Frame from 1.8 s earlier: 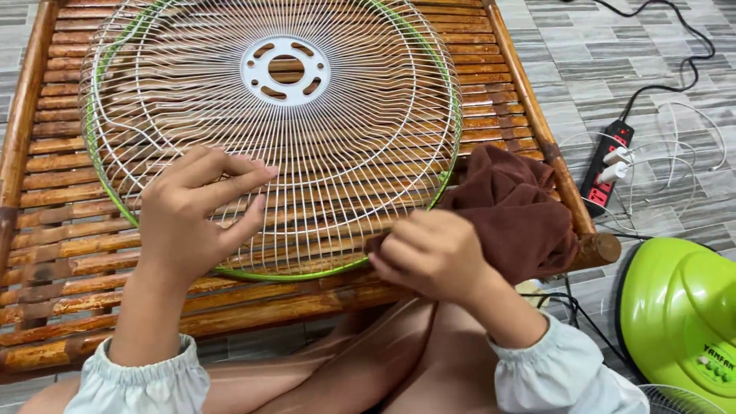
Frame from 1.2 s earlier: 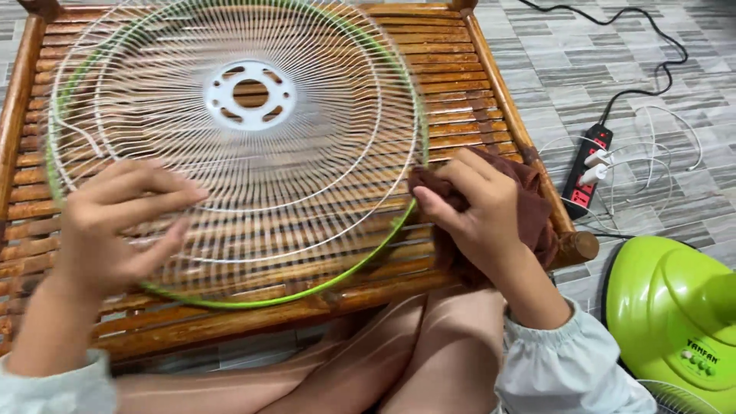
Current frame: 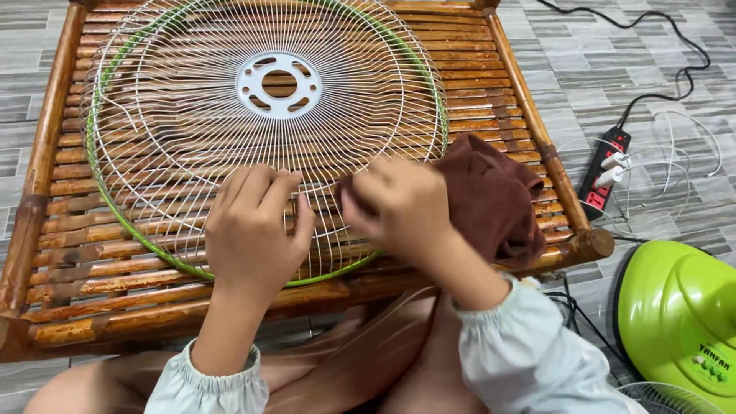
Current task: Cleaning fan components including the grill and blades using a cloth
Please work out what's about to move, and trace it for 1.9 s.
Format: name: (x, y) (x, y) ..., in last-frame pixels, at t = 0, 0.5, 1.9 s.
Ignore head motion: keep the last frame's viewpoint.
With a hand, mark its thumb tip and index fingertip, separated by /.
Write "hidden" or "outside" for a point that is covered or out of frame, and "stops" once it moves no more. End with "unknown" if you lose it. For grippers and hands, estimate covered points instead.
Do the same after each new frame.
brown cloth: (485, 201) (498, 202) (508, 202)
left hand: (297, 197)/(297, 180) (301, 205)/(301, 186) (179, 173)/(174, 151)
right hand: (349, 189)/(362, 188) (344, 222)/(370, 218) (439, 211)/(436, 211)

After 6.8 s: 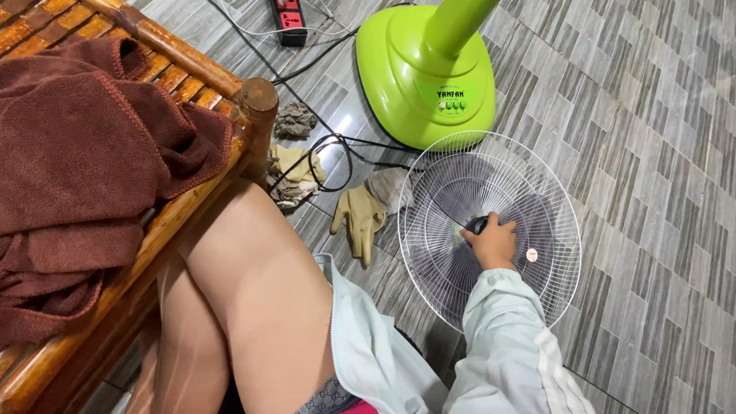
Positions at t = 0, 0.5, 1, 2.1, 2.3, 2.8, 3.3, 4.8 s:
translucent three-blade fan propeller: (480, 228) (496, 210) (210, 189) outside outside outside outside outside
right hand: (462, 230)/(492, 216) (477, 216)/(513, 207) (208, 256)/(207, 154) outside outside outside outside unknown

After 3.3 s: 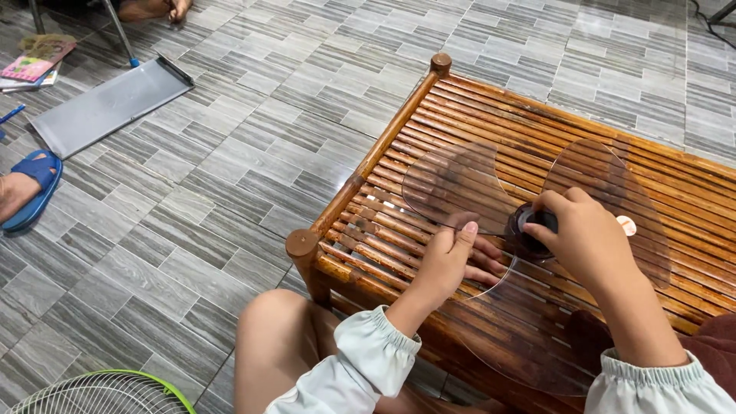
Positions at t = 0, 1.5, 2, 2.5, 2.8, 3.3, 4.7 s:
brown cloth: (701, 345) (701, 345) (701, 345) (701, 345) outside outside (710, 346)
translucent three-blade fan propeller: (532, 231) (534, 228) (538, 231) (521, 222) (526, 218) (525, 217) (539, 225)
left hand: (471, 223)/(478, 219) (467, 230)/(472, 222) (470, 232)/(475, 226) (472, 244)/(463, 225) (488, 274)/(467, 215) (487, 262)/(465, 212) (445, 211)/(458, 185)

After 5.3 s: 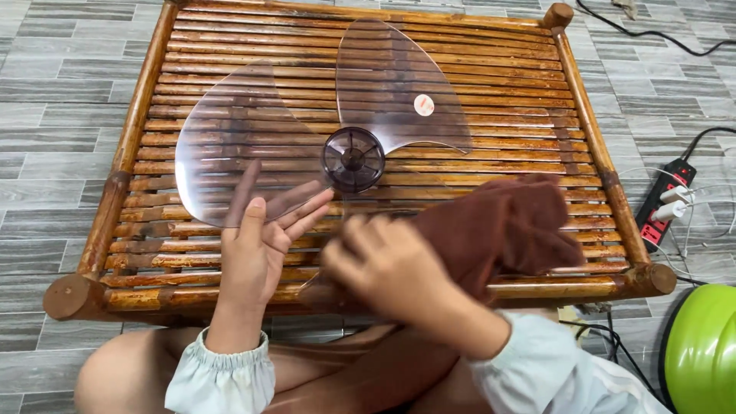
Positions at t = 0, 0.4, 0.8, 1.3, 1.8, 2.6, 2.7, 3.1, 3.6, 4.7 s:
brown cloth: (483, 236) (487, 231) (522, 229) (489, 234) (483, 261) (513, 249) (539, 250) (512, 265) (514, 266) (525, 214)
translucent three-blade fan propeller: (352, 159) (347, 153) (347, 156) (344, 155) (346, 156) (333, 150) (331, 149) (330, 149) (333, 153) (336, 156)
right hand: (344, 255)/(336, 241) (345, 209)/(337, 198) (399, 206)/(392, 176) (348, 227)/(337, 216) (323, 286)/(309, 281) (394, 258)/(378, 236) (413, 236)/(402, 208) (383, 272)/(375, 256) (382, 283)/(371, 266) (404, 164)/(397, 141)

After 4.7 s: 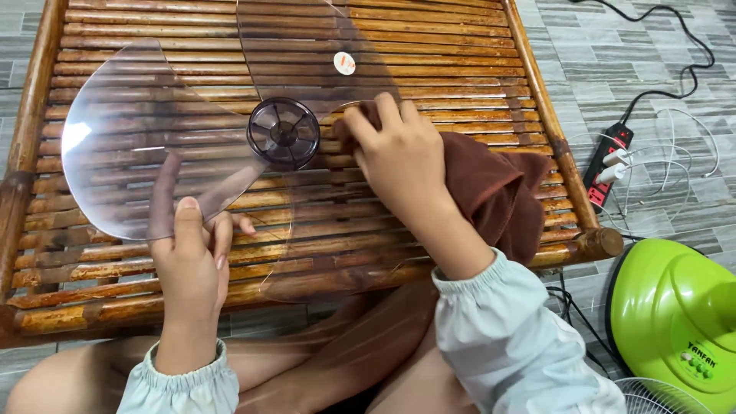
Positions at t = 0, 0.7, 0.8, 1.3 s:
brown cloth: (485, 186) (469, 209) (494, 206) (461, 231)
right hand: (360, 140)/(350, 114) (347, 228)/(328, 205) (382, 197)/(366, 173) (329, 277)/(321, 262)

